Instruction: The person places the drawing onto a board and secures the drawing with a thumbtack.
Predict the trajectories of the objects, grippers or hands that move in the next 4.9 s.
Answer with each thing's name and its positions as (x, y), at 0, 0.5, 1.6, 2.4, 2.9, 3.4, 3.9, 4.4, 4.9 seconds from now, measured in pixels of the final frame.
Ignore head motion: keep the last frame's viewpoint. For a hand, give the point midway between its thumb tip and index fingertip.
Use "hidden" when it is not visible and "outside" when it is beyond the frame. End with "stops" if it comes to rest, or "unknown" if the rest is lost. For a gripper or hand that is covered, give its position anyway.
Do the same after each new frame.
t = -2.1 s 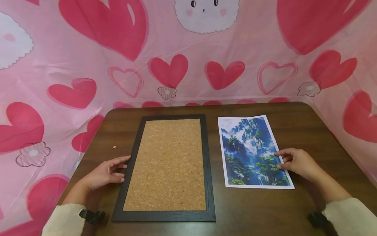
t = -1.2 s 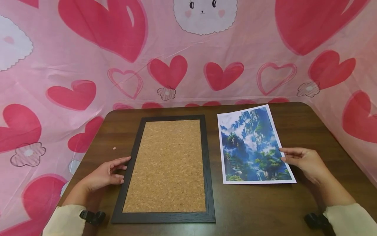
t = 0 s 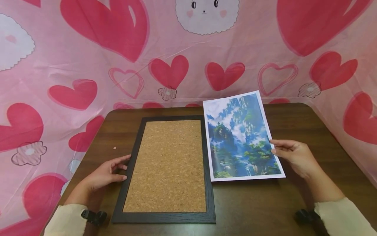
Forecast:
landscape drawing with white border: (240, 136) (226, 139) (189, 145) (178, 153) stops
left hand: (127, 168) (128, 168) (127, 168) (128, 167) (135, 162) stops
right hand: (272, 146) (256, 146) (217, 150) (201, 161) (202, 162) (201, 164) (201, 166) (203, 165) (202, 162)

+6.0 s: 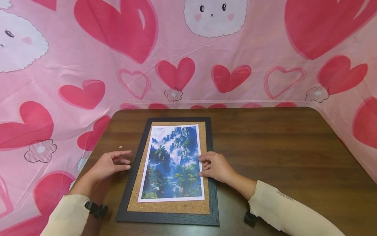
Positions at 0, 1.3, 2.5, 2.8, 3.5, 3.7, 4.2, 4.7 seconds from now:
small metal thumbtack: (121, 147) (120, 148) (122, 147) (126, 146) (137, 138) (142, 137) (153, 133) (159, 131)
left hand: (129, 160) (116, 148) (120, 147) (123, 146) (134, 139) (139, 138) (152, 134) (157, 132)

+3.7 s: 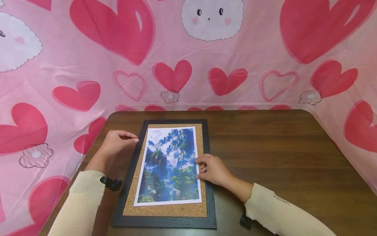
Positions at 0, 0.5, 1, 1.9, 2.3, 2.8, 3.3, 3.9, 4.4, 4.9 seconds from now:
small metal thumbtack: (138, 139) (151, 135) (156, 133) (161, 142) (161, 141) (161, 137) (161, 135) (159, 132) stops
left hand: (136, 140) (149, 136) (154, 134) (161, 143) (161, 143) (159, 139) (159, 136) (158, 133) (160, 131) (161, 131)

